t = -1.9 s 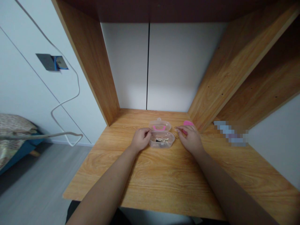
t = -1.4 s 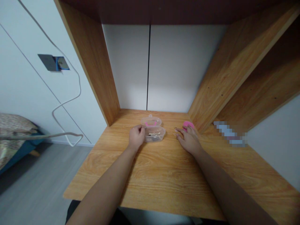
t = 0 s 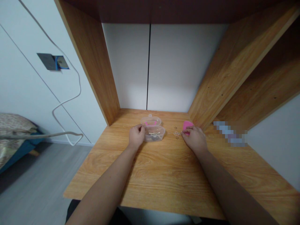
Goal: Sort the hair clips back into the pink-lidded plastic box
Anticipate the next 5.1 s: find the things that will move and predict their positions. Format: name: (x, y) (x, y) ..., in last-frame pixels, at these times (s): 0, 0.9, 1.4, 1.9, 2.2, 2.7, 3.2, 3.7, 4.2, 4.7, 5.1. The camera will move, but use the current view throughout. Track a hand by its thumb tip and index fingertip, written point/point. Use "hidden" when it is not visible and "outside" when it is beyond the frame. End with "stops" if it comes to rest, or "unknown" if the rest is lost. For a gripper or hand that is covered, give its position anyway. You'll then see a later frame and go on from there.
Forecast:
clear plastic box with hinged lid: (154, 133) (154, 132) (154, 132) (154, 133) (154, 132) (154, 133) (158, 134) (163, 138) (159, 135) stops
left hand: (143, 128)/(147, 130) (143, 128)/(147, 130) (143, 128)/(147, 130) (143, 128)/(147, 129) (143, 128)/(147, 129) (143, 128)/(147, 130) (147, 129)/(150, 132) (153, 133)/(155, 136) (149, 130)/(152, 133) (147, 130)/(151, 132) (146, 129)/(150, 131)
right hand: (183, 132)/(184, 133) (181, 133)/(181, 133) (182, 132)/(182, 132) (180, 132)/(180, 133) (179, 131)/(180, 131) (178, 132)/(177, 131) (177, 131)/(176, 130) (175, 132)/(175, 131) (179, 133)/(179, 133) (177, 134)/(174, 133) (187, 132)/(186, 132)

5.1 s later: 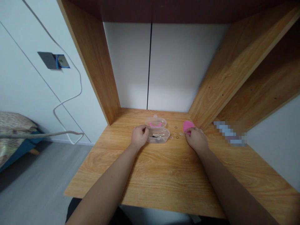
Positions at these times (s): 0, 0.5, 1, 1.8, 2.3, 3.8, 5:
pink oval tray: (188, 126) (179, 125) (169, 122) (159, 131) (160, 132) (159, 132) (154, 129)
left hand: (147, 129)/(150, 130) (147, 129)/(150, 131) (147, 129)/(150, 130) (149, 126)/(148, 134) (149, 129)/(151, 130) (148, 129)/(151, 130) (142, 126)/(145, 126)
right hand: (187, 132)/(187, 132) (186, 128)/(184, 127) (181, 130)/(178, 130) (170, 140)/(171, 140) (171, 137)/(169, 138) (167, 139)/(167, 139) (177, 135)/(170, 129)

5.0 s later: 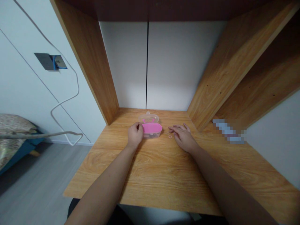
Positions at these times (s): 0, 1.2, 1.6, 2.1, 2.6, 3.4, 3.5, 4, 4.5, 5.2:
right hand: (175, 134)/(168, 128) (181, 131)/(181, 132) (177, 135)/(177, 136) (181, 132)/(179, 131) (175, 131)/(174, 131) (175, 129)/(172, 129) (178, 128)/(175, 127) (178, 130)/(175, 127) (181, 133)/(178, 132) (179, 132)/(177, 133)

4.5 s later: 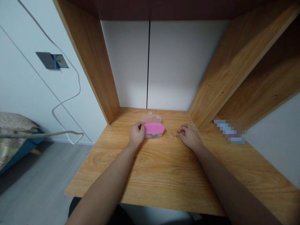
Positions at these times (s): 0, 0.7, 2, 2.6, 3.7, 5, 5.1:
right hand: (182, 133)/(179, 132) (180, 132)/(178, 132) (177, 133)/(176, 134) (176, 137)/(176, 138) (172, 138)/(171, 138) (175, 134)/(173, 133) (176, 133)/(175, 133)

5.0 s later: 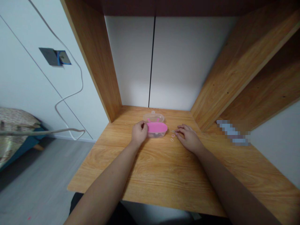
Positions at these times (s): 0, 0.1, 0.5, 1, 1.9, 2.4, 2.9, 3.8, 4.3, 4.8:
right hand: (177, 133)/(175, 132) (178, 133)/(177, 133) (179, 132)/(178, 133) (176, 131)/(175, 132) (179, 132)/(179, 133) (180, 132)/(177, 133) (181, 133)/(178, 133) (173, 139)/(173, 138) (174, 136)/(173, 137) (176, 132)/(174, 132)

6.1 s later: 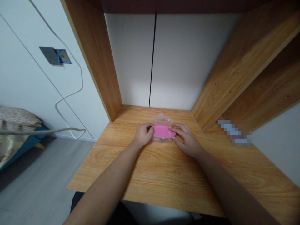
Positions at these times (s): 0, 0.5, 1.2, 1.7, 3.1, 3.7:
right hand: (173, 136)/(169, 130) (173, 138)/(169, 132) (172, 139)/(168, 133) (173, 139)/(170, 136) (177, 133)/(174, 130) (177, 133)/(176, 132)

